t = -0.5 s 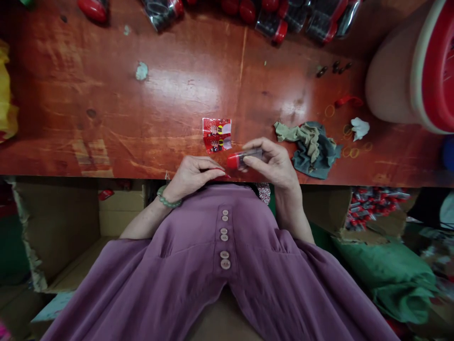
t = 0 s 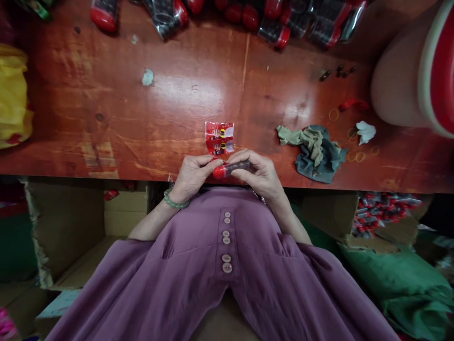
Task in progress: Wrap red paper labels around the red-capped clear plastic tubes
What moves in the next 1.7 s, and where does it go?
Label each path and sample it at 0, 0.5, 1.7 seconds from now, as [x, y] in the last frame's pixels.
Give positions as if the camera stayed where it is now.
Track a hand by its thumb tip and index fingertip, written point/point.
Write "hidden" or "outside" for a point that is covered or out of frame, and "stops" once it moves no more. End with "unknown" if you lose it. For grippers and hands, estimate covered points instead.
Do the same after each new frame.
red-capped clear plastic tube: [233, 170] [244, 157] [230, 176]
red paper label: [216, 164] [218, 170] [209, 178]
left hand: [223, 161]/[223, 168] [220, 173]/[213, 175] [221, 180]/[223, 182]
right hand: [230, 173]/[229, 168] [246, 159]/[243, 154] [224, 178]/[227, 174]

